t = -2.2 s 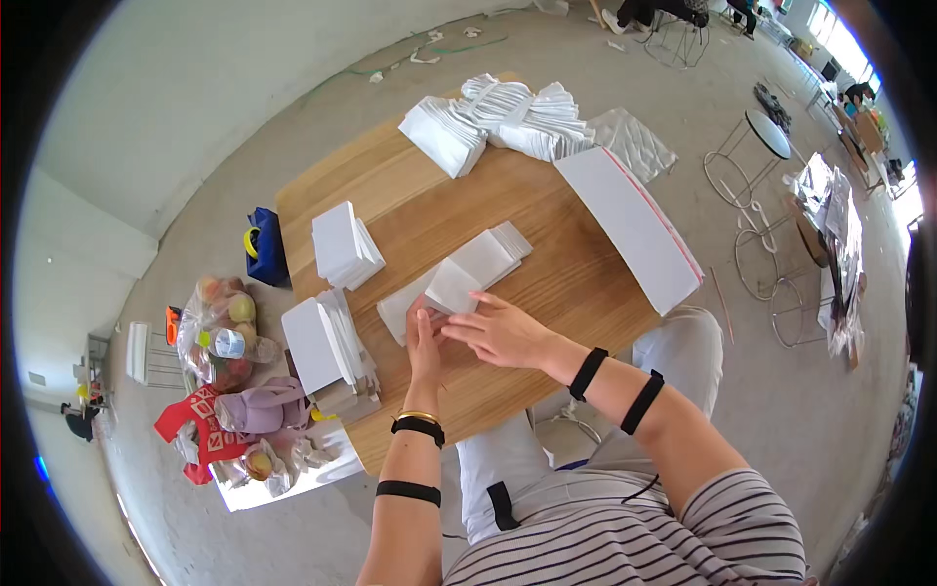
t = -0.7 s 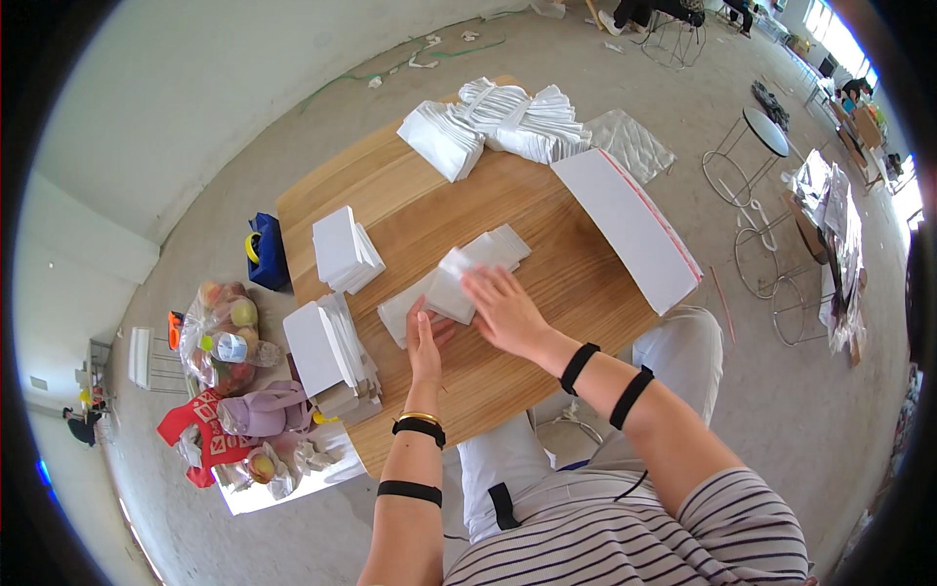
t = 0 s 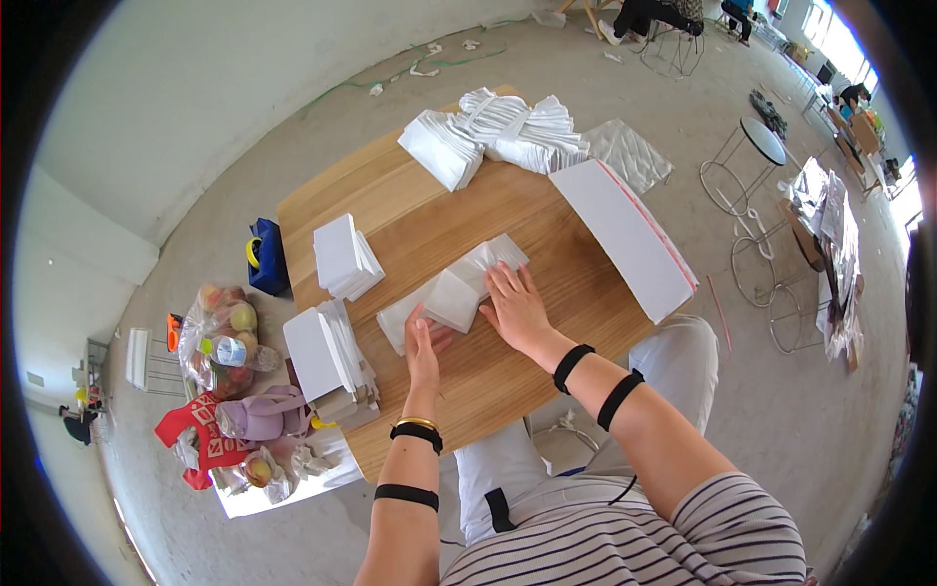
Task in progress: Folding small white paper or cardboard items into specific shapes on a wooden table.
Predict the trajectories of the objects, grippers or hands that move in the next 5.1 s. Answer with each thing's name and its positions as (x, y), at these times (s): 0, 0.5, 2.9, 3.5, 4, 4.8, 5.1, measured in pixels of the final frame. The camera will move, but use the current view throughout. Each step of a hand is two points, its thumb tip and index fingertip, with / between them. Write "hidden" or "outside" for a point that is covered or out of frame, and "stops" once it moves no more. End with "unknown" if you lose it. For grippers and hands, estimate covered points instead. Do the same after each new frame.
thin batch of long white paper sleeves: hidden hidden (487, 346) (492, 345) (487, 344) (572, 285) (568, 256)
left hand: (417, 317)/(419, 304) (418, 315)/(422, 302) (459, 365)/(442, 341) (457, 341)/(440, 320) (449, 373)/(420, 346) (450, 383)/(419, 359) (453, 369)/(424, 341)
right hand: (482, 308)/(488, 273) (485, 301)/(490, 269) (525, 304)/(528, 293) (512, 292)/(514, 283) (529, 304)/(535, 288) (617, 306)/(616, 307) (611, 283)/(613, 284)

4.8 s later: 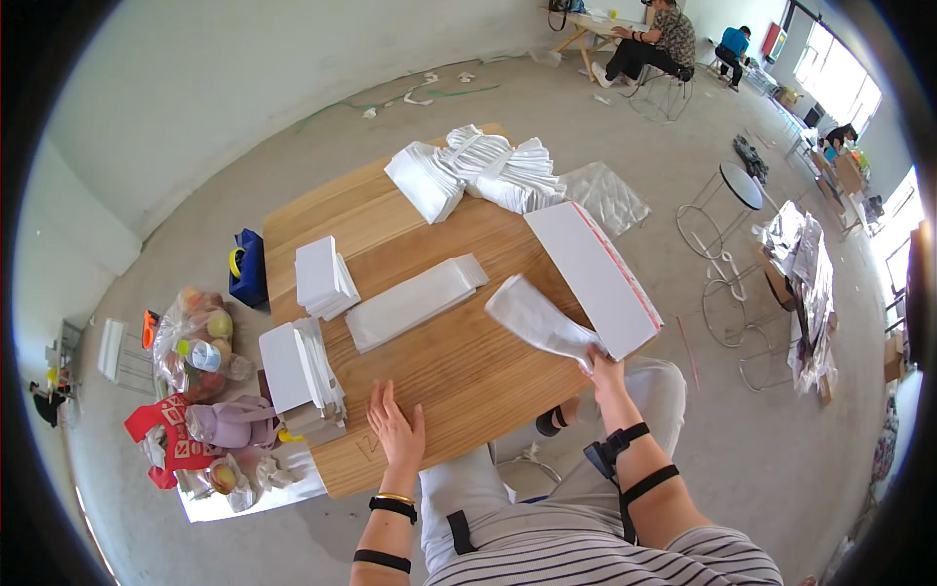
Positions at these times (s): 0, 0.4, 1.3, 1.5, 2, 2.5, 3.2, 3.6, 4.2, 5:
thick stack of long white paper sleeves: (416, 302) (416, 302) (408, 298) (410, 300) (385, 310) (423, 297) (424, 406) stops
thin batch of long white paper sleeves: (542, 321) (539, 293) stops
left hand: (417, 408)/(388, 382) (420, 394)/(395, 365) (418, 356)/(392, 328) (420, 356)/(394, 328) (387, 319)/(364, 319) (388, 319)/(373, 317) (400, 437)/(363, 417) (453, 432)/(433, 407) (417, 401)/(405, 382) (403, 399)/(411, 389)
right hand: (584, 343)/(584, 344) (580, 321)/(581, 322) (456, 309)/(460, 293) (454, 309)/(454, 274) (458, 314)/(455, 278) (464, 315)/(453, 280) (477, 398)/(469, 372) (462, 413)/(461, 376) (464, 448)/(442, 419) (471, 445)/(451, 421)

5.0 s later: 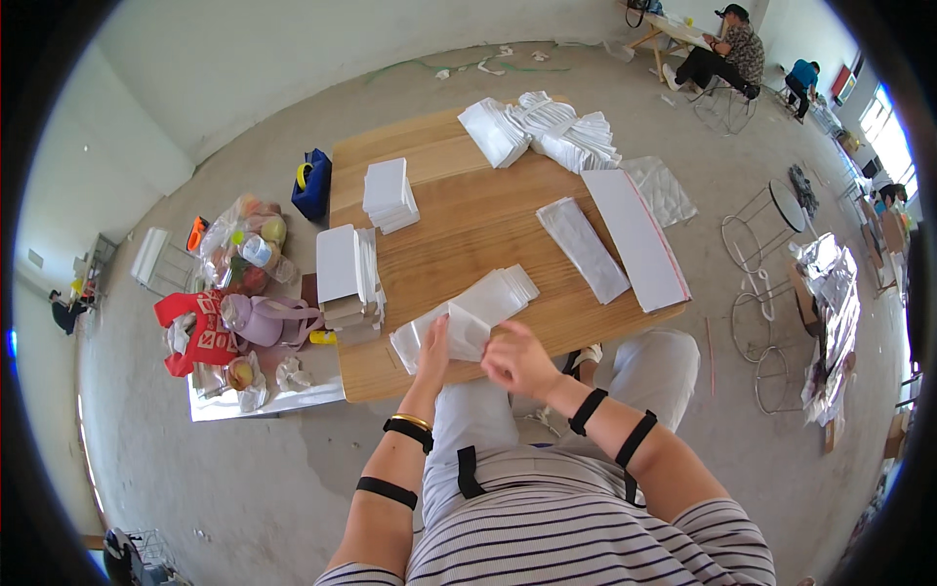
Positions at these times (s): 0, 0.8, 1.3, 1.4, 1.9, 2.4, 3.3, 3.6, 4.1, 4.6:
left hand: (438, 318)/(445, 314) (441, 318)/(462, 320) (452, 336)/(439, 314) (454, 338)/(440, 312) (442, 322)/(445, 318) (450, 326)/(458, 322) (437, 319)/(452, 316) (436, 316)/(450, 311) (430, 318)/(453, 316) (426, 317)/(444, 308)
right hand: (493, 374)/(479, 348) (499, 349)/(492, 313) (498, 341)/(496, 310) (503, 337)/(503, 304) (491, 371)/(476, 344) (497, 342)/(500, 304) (494, 344)/(491, 311) (496, 348)/(493, 318) (498, 340)/(497, 305) (494, 338)/(493, 308)

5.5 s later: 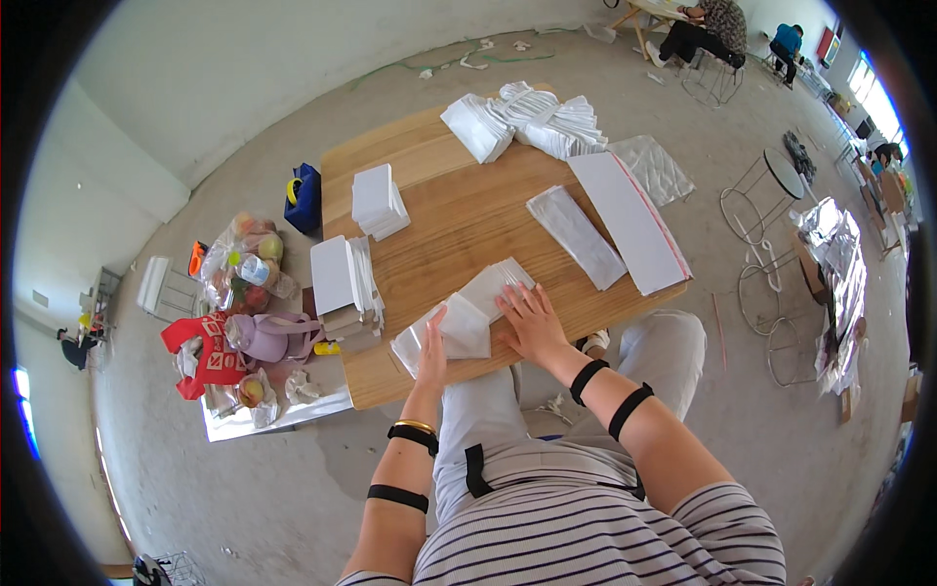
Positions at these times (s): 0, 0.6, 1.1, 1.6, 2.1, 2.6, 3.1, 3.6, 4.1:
right hand: (500, 333)/(499, 296) (492, 355)/(477, 325) (498, 329)/(498, 294) (500, 332)/(498, 299) (495, 347)/(483, 318) (500, 331)/(499, 297) (490, 352)/(477, 325) (497, 330)/(497, 296) (490, 349)/(481, 320)

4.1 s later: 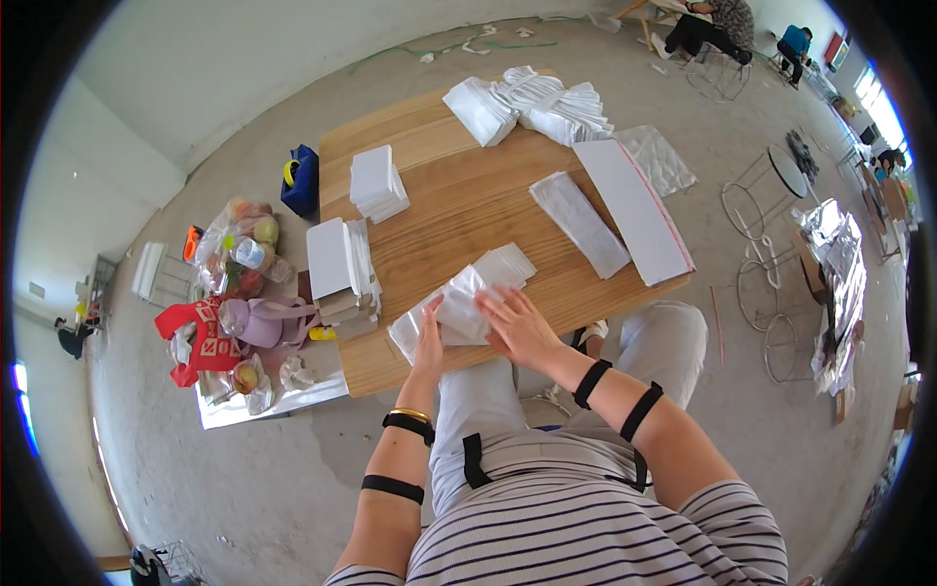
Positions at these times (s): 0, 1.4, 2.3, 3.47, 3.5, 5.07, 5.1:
thick stack of long white paper sleeves: (461, 302) (462, 301) (461, 301) (462, 302) (461, 302) (497, 265) (496, 269)
left hand: (421, 305)/(446, 297) (422, 304)/(441, 292) (420, 305)/(434, 292) (416, 299)/(435, 291) (415, 297)/(436, 290) (445, 309)/(448, 302) (443, 307)/(446, 301)
right hand: (491, 337)/(482, 307) (498, 321)/(498, 285) (502, 326)/(487, 294) (475, 329)/(477, 288) (473, 331)/(474, 288) (540, 218)/(553, 215) (547, 224)/(557, 224)

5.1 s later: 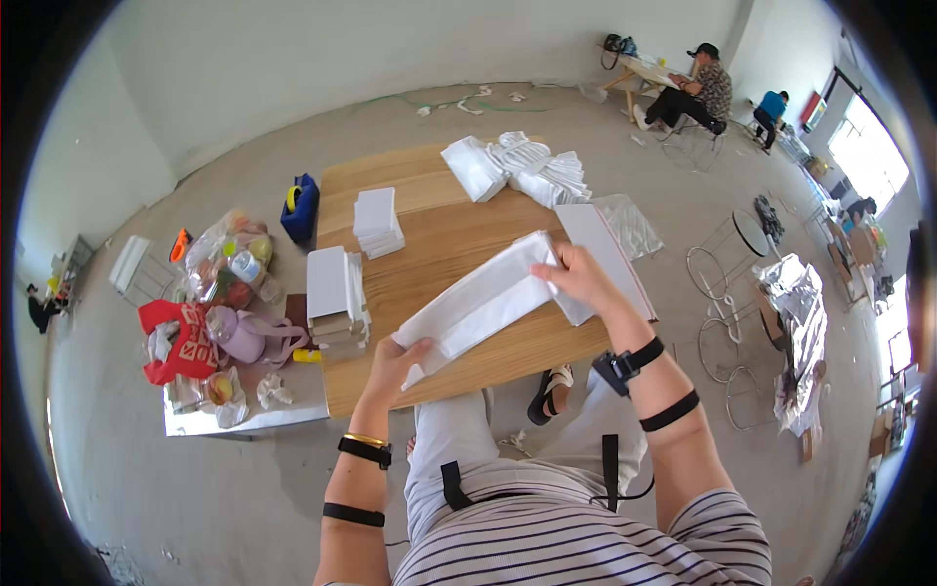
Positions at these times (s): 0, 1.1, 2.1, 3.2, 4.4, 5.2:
thick stack of long white paper sleeves: (480, 311) (442, 344) stops
thin batch of long white paper sleeves: (467, 290) (550, 275) stops
left hand: (432, 338)/(434, 334) (500, 280)/(492, 270) (456, 362)/(438, 320) (473, 366)/(466, 339) (477, 357)/(475, 328) (471, 339)/(465, 326)
right hand: (533, 270)/(540, 271) (588, 278)/(603, 278) (513, 329)/(516, 317) (490, 363)/(488, 334) stops

